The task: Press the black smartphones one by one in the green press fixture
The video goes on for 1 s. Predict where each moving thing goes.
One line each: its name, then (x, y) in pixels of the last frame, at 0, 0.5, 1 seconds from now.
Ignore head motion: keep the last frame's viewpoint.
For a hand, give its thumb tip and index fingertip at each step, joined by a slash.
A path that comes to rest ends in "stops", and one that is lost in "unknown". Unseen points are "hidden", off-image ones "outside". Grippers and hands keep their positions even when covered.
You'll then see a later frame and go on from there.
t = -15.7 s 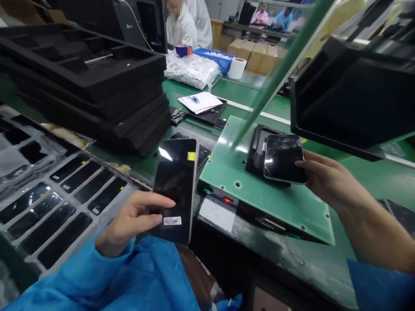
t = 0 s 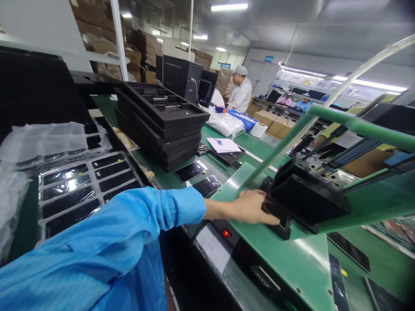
black smartphone with yellow tab: (275, 210) (242, 222) (184, 192)
left hand: (282, 228)/(280, 211) (223, 221)/(237, 212) (174, 208)/(188, 196)

